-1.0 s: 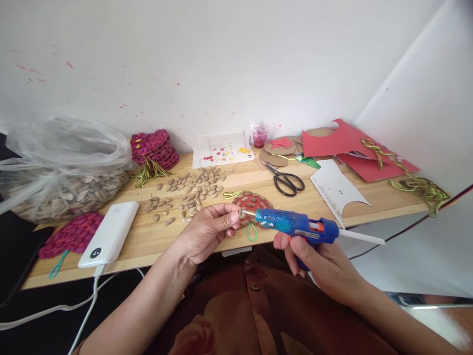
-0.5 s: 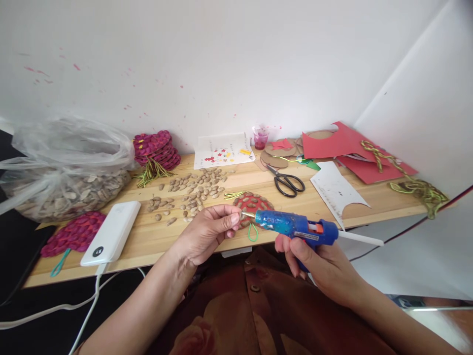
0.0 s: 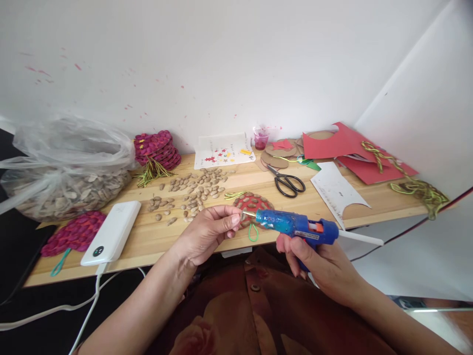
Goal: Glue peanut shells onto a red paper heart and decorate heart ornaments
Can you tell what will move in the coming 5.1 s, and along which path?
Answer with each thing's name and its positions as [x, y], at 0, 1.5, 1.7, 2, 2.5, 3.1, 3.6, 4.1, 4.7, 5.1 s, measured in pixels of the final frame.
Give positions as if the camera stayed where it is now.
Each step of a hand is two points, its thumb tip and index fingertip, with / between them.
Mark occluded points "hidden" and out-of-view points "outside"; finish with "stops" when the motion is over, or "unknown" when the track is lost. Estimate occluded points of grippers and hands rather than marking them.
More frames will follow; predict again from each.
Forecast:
blue hot glue gun: [299, 227] [299, 231] [298, 231] [298, 232] [299, 230] [305, 211] [294, 191] stops
left hand: [245, 219]/[242, 218] [240, 213]/[237, 217] [241, 214]/[237, 217] [242, 214]/[238, 218] [243, 214]/[239, 217] [243, 205]/[239, 206] [246, 205]/[251, 209] [247, 208]/[250, 212] stops
right hand: [288, 238]/[282, 253] [287, 241]/[281, 256] [287, 243]/[285, 260] [286, 243]/[287, 263] [287, 241]/[290, 264] [295, 215]/[285, 228] [286, 195]/[281, 204] [284, 196]/[277, 202] stops

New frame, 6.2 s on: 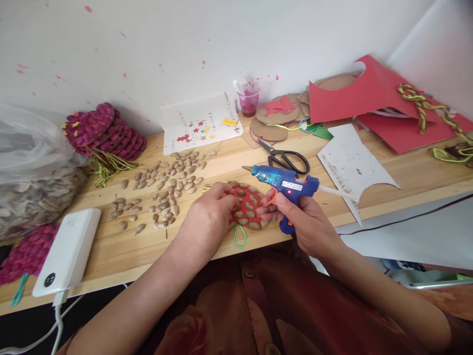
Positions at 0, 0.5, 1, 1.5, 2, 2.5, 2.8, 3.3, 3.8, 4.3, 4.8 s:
blue hot glue gun: [289, 182] [289, 184] [288, 183] [288, 184] [287, 184] [289, 184] [288, 184] [289, 187] [291, 192] stops
left hand: [234, 203]/[238, 208] [226, 204]/[238, 202] [220, 218]/[238, 208] [235, 217]/[239, 213] [234, 217]/[240, 211] [217, 217]/[235, 206] [234, 222]/[242, 209] [237, 217]/[242, 213] [241, 219]/[240, 217] [244, 218]/[240, 215] [247, 217]/[242, 211]
right hand: [274, 193]/[268, 197] [274, 194]/[267, 198] [274, 194]/[268, 197] [273, 194]/[268, 197] [272, 195]/[267, 198] [272, 196]/[268, 200] [273, 195]/[267, 198] [272, 198]/[267, 199] [272, 204]/[267, 202] [269, 205]/[268, 203] [269, 202]/[268, 201]

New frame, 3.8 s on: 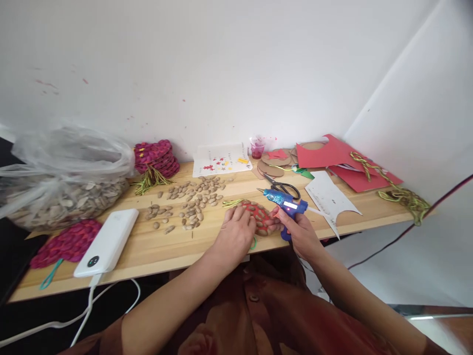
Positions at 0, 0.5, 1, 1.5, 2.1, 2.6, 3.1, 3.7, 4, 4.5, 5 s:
blue hot glue gun: [288, 204] [284, 205] [284, 203] [279, 202] [297, 199] [338, 189] [336, 194] [344, 184] [341, 183] [334, 182] [334, 181]
right hand: [277, 210]/[272, 212] [275, 211]/[273, 213] [275, 209]/[273, 212] [273, 209]/[273, 212] [290, 204]/[286, 215] [332, 205]/[336, 195] [337, 204]/[338, 190] [335, 194]/[339, 193] [341, 204]/[340, 197] [336, 207]/[333, 195] [338, 195]/[336, 191]

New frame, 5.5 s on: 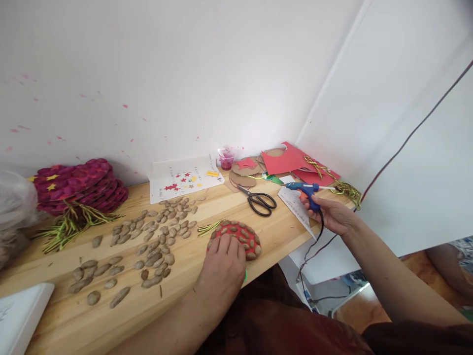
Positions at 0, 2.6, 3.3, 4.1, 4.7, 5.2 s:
blue hot glue gun: [307, 190] [298, 198] stops
red paper heart with plain peanut shells: [239, 238] [239, 238] [226, 244] [226, 244] [232, 243] [234, 245]
left hand: [235, 251]/[237, 247] [243, 250]/[240, 252] [206, 225]/[214, 217] [211, 228]/[215, 227] [212, 226]/[219, 226] [209, 225]/[215, 228]
right hand: [309, 198]/[307, 194] [278, 225]/[272, 215] [245, 250]/[237, 240] [237, 260]/[233, 246] [258, 244]/[253, 230] [317, 208]/[310, 194]

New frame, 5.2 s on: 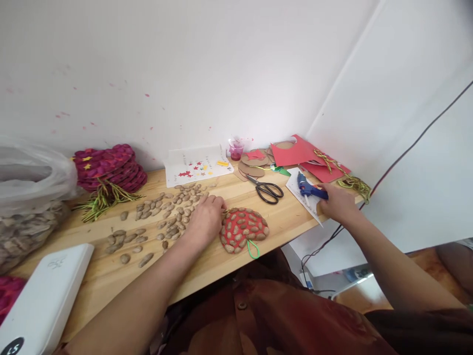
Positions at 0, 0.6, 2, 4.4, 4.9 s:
blue hot glue gun: [309, 188] [318, 186] [307, 199] stops
red paper heart with plain peanut shells: [242, 228] [243, 230] [236, 194] [240, 198] [240, 198]
magenta shell heart ornament with teal loop: [7, 295] [7, 295] [7, 295] outside [245, 241]
left hand: [220, 208]/[225, 212] [223, 207]/[235, 201] [232, 197]/[231, 202] outside [245, 221]/[236, 224]
right hand: [323, 199]/[317, 186] [326, 194]/[319, 182] [299, 211]/[301, 214] [294, 215]/[301, 216] [296, 214]/[304, 218]

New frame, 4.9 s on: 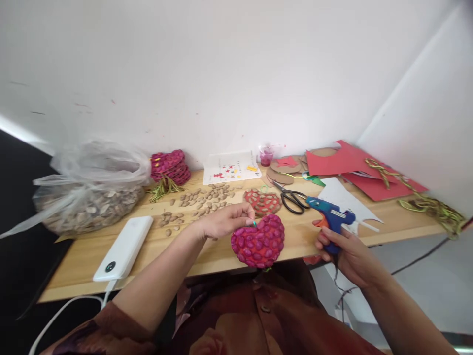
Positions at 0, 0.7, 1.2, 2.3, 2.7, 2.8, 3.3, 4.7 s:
blue hot glue gun: [334, 216] [331, 214] [332, 213] [303, 206] [310, 203] [315, 201] [304, 201] [304, 199]
magenta shell heart ornament with teal loop: [259, 242] [259, 209] [265, 203] [263, 220] [263, 221] [260, 222] stops
small red star: hidden hidden hidden hidden hidden hidden [222, 175] [265, 201]
left hand: [259, 222]/[252, 224] [255, 191]/[257, 193] [264, 184]/[270, 185] [261, 241]/[268, 204] [261, 246]/[267, 205] [258, 237]/[261, 199] [219, 172]/[220, 174] [265, 200]/[262, 205]
right hand: [320, 228]/[333, 236] [321, 226]/[321, 227] [321, 226]/[326, 231] [293, 218]/[291, 213] [300, 211]/[296, 212] [303, 207]/[298, 210] [296, 205]/[292, 211] [291, 206]/[291, 208]

